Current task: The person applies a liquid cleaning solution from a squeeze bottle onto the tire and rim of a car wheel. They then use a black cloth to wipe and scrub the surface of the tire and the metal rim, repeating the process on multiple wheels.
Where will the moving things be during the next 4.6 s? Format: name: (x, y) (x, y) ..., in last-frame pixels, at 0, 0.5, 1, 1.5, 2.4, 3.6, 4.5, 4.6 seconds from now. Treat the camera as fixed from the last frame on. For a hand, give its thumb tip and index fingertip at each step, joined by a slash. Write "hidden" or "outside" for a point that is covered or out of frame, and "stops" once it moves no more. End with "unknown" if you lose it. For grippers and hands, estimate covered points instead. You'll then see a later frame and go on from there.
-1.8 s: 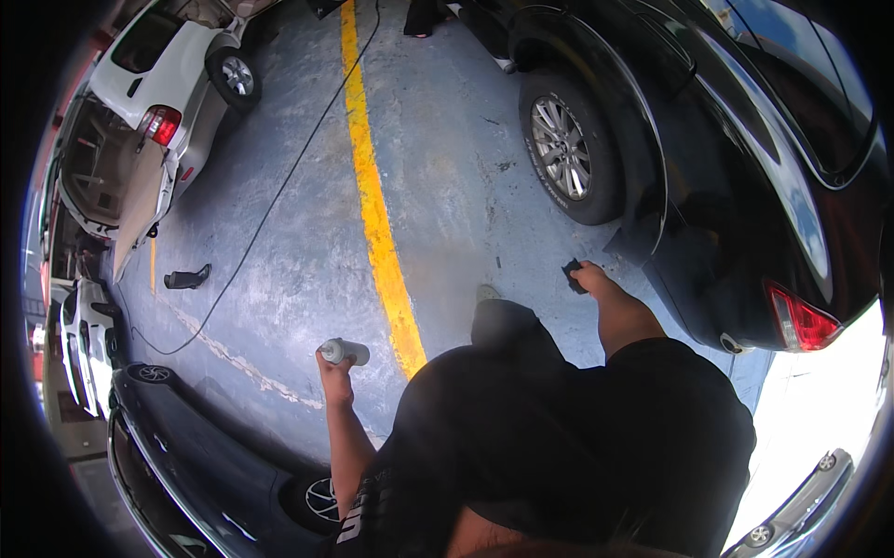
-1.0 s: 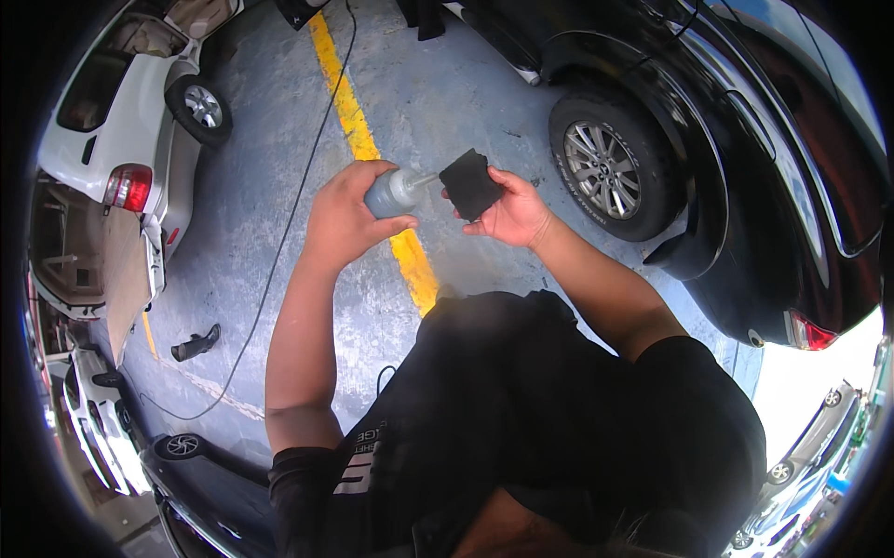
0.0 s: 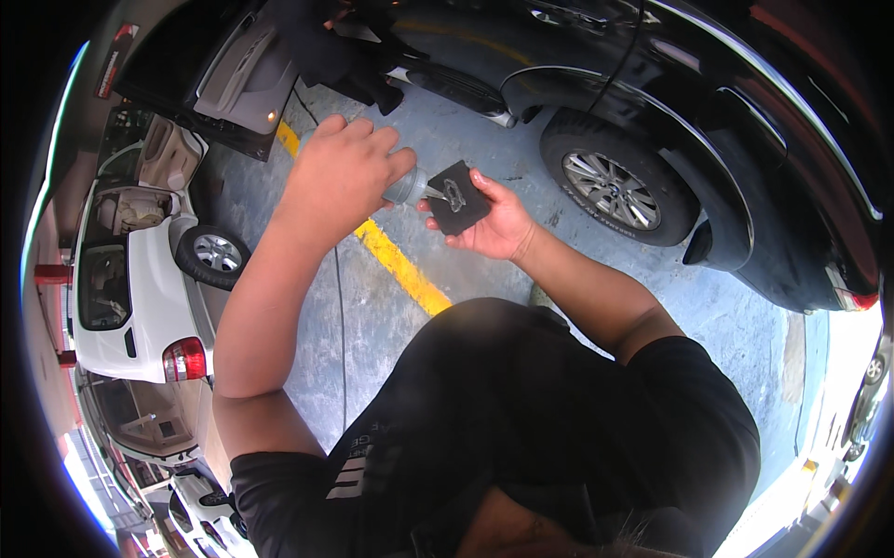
translucent squeeze bottle: (395, 181) (395, 132) (376, 120) (474, 131) (539, 210) (555, 189) (547, 190) (545, 188)
black sponge pad: (457, 198) (458, 175) (431, 165) (510, 182) (616, 240) (664, 195) (660, 239) (647, 239)
left hand: (378, 199)/(401, 158) (382, 156)/(406, 119) (363, 130)/(387, 110) (459, 155)/(492, 120) (528, 222)/(550, 211) (546, 204)/(563, 188) (540, 204)/(557, 189) (538, 203)/(555, 187)
right hand: (476, 168)/(434, 181) (474, 151)/(441, 161) (463, 146)/(422, 142) (539, 174)/(508, 165) (631, 256)/(624, 230) (657, 199)/(667, 198) (648, 236)/(653, 236) (642, 235)/(648, 236)

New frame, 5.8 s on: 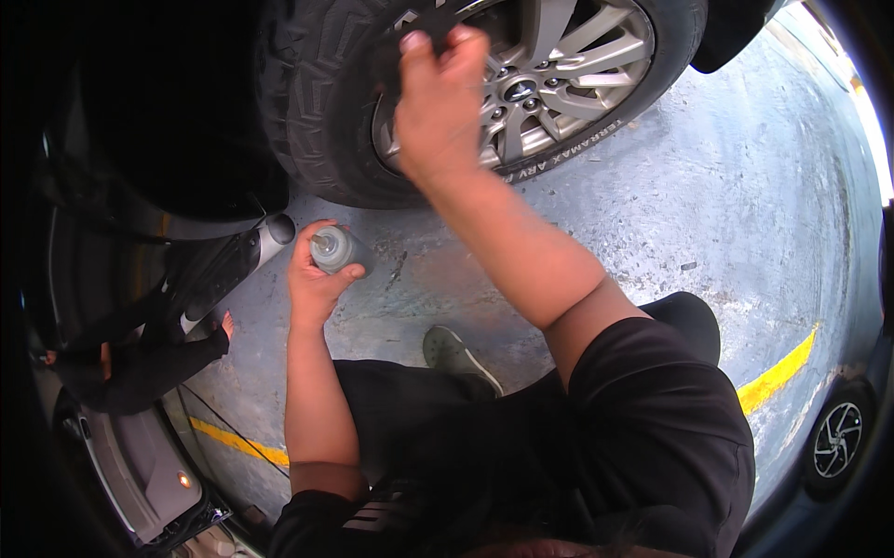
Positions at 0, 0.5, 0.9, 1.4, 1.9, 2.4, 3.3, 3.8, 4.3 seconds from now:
translucent squeeze bottle: (337, 251) (375, 232) (423, 210) (448, 199) (461, 220) (388, 259) (411, 288) (445, 265) (371, 236)
black sponge pad: (423, 39) (467, 16) (643, 2) (675, 62) (664, 20) (583, 138) (427, 33) outside outside
left hand: (366, 269)/(332, 223) (403, 260)/(378, 211) (446, 243)/(430, 187) (470, 233)/(456, 177) (483, 263)/(469, 189) (416, 291)/(396, 234) (420, 330)/(424, 267) (449, 306)/(458, 246) (408, 282)/(384, 200)
right hand: (413, 43)/(439, 38) (468, 10)/(494, 8) (660, 0)/outside (682, 58)/(677, 54) (665, 37)/(666, 15) (576, 146)/(586, 138) (459, 3)/outside (439, 1)/outside outside

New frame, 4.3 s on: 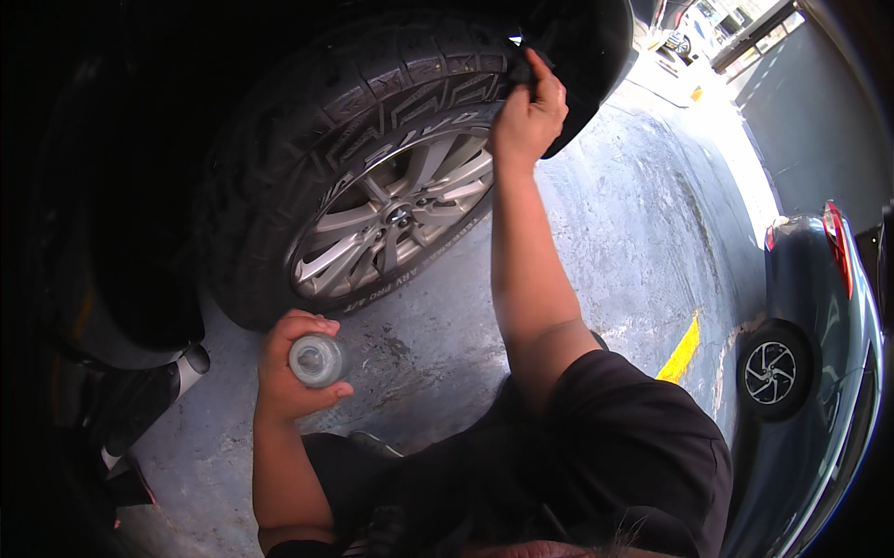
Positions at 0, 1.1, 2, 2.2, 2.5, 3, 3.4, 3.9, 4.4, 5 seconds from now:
translucent squeeze bottle: (317, 360) (206, 351) (216, 330) (224, 330) (197, 409) (196, 453) (191, 410) (228, 411) (263, 378) (295, 365)
black sponge pad: (522, 68) (530, 179) (402, 300) (345, 325) (289, 339) (250, 234) (437, 75) (416, 86) (259, 239) (528, 170)
left hand: (356, 391)/(322, 329) (195, 340)/(175, 313) (215, 319)/(196, 293) (231, 328)/(211, 298) (221, 453)/(183, 373) (230, 512)/(185, 434) (214, 471)/(185, 381) (247, 469)/(219, 379) (275, 431)/(255, 345) (308, 401)/(286, 335)
right hand: (509, 93)/(514, 59) (522, 184)/(525, 167) (403, 288)/(396, 287) (347, 319)/(343, 320) (294, 334)/(283, 339) (277, 215)/(238, 217) (440, 89)/(435, 47) (426, 111)/(396, 86) (297, 242)/(285, 237) (530, 171)/(540, 161)

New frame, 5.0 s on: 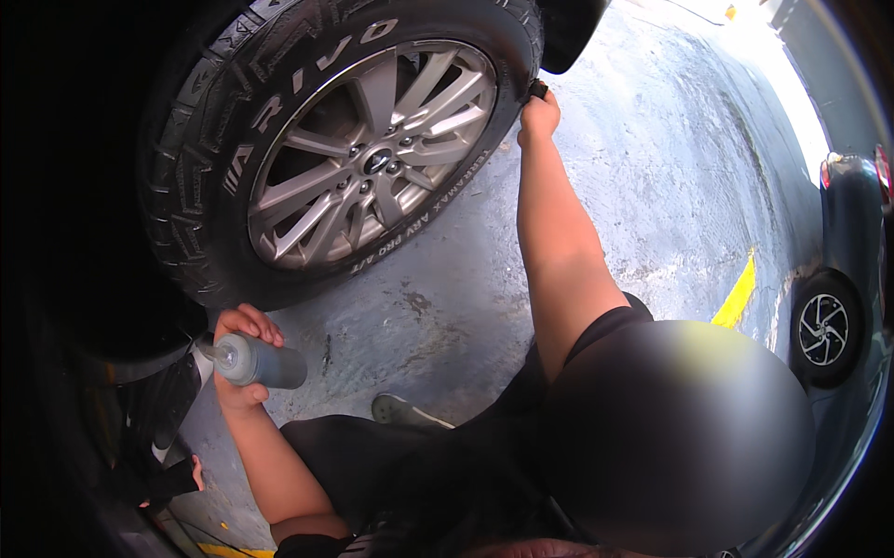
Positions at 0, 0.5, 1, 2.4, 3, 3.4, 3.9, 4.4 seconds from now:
translucent squeeze bottle: (257, 361) (264, 356) (248, 401) (226, 419) (244, 417) (259, 399) (276, 367) (296, 339)
black sponge pad: (538, 89) (536, 40) (485, 172) (329, 30) (236, 253) (514, 50) (479, 20) (522, 138)
left hand: (268, 399)/(251, 328) (279, 392)/(259, 327) (272, 432)/(241, 376) (256, 448)/(226, 389) (274, 444)/(244, 386) (282, 424)/(254, 371) (300, 390)/(271, 337) (324, 365)/(293, 312)
right hand: (540, 89)/(551, 77) (533, 53)/(544, 24) (470, 179)/(475, 172) (328, 53)/(312, 9) (256, 256)/(232, 264) (499, 69)/(519, 41) (484, 37)/(502, 5) (514, 144)/(538, 139)

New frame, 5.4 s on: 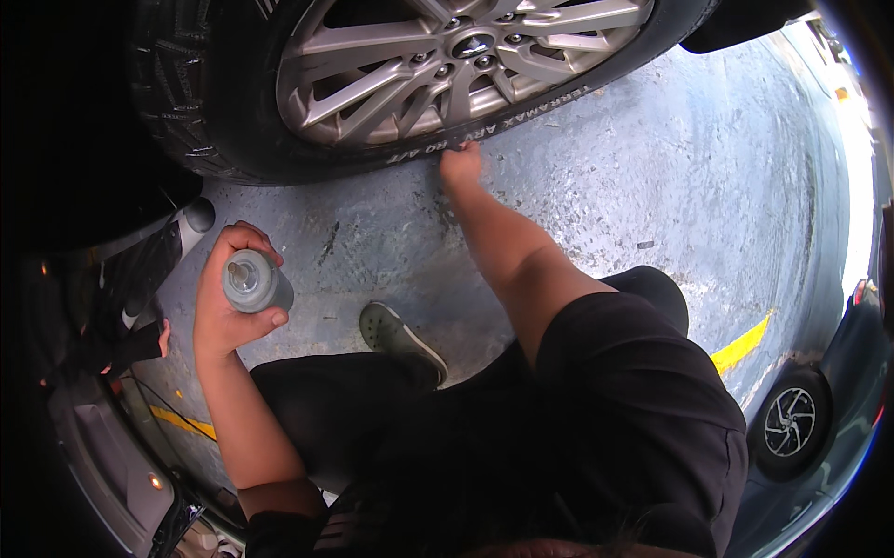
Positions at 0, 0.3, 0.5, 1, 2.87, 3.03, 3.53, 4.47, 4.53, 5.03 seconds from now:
translucent squeeze bottle: (254, 282) (253, 279) (246, 275) (251, 273) (233, 287) (235, 278) (250, 255) (302, 211) (306, 209) (317, 251)
black sponge pad: (460, 144) (538, 116) (606, 91) (465, 135) (305, 23) (272, 138) outside outside outside hidden
left hand: (289, 317)/(262, 244) (286, 316)/(261, 244) (278, 311)/(254, 241) (284, 311)/(258, 242) (269, 320)/(238, 260) (269, 309)/(242, 254) (279, 289)/(255, 233) (327, 251)/(309, 193) (332, 249)/(313, 189) (365, 304)/(329, 214)
right hand: (453, 151)/(463, 143) (530, 121)/(541, 118) (600, 97)/(609, 95) (455, 142)/(466, 133) (271, 48)/(264, 26) (294, 162)/(271, 162) outside outside (721, 16)/outside unknown

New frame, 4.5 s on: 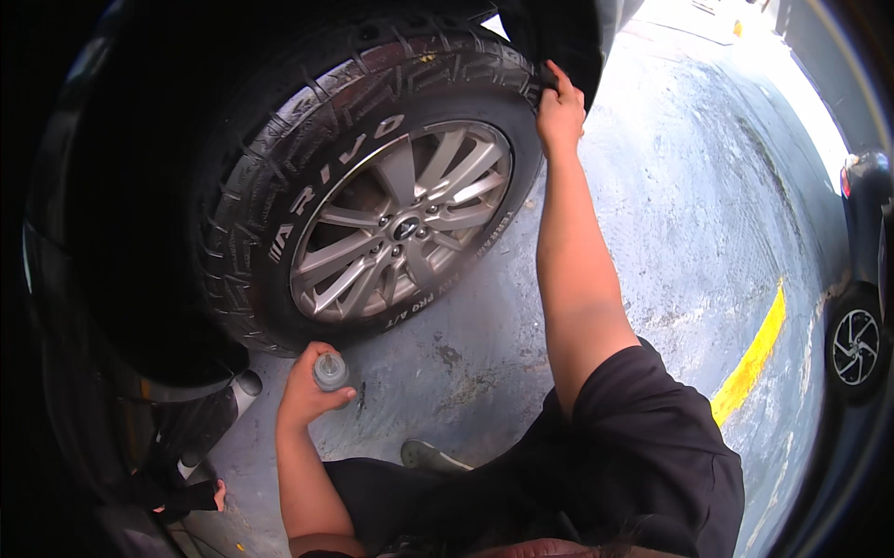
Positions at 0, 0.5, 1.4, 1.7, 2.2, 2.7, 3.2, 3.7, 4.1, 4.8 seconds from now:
translucent squeeze bottle: (331, 372) (338, 388) (262, 355) (259, 364) (254, 357) (268, 357) (257, 411) (306, 549) (341, 552) outside
black sponge pad: (545, 78) (262, 121) (541, 103) (540, 158) (506, 235) (508, 46) (360, 129) (214, 273) hidden hidden
left hand: (355, 395)/(333, 359) (374, 414)/(340, 367) (284, 341)/(254, 312) (274, 344)/(246, 323) (272, 338)/(232, 305) (285, 352)/(260, 323) (268, 417)/(243, 374) (302, 550)/(285, 533) (338, 550)/(325, 539) outside
right hand: (551, 94)/(550, 70) (295, 131)/(246, 103) (550, 113)/(536, 90) (544, 162)/(537, 147) (505, 226)/(499, 224) (513, 60)/(499, 40) (220, 287)/(213, 281) (227, 261)/(204, 270) (295, 349)/(294, 340) (399, 331)/(395, 328)

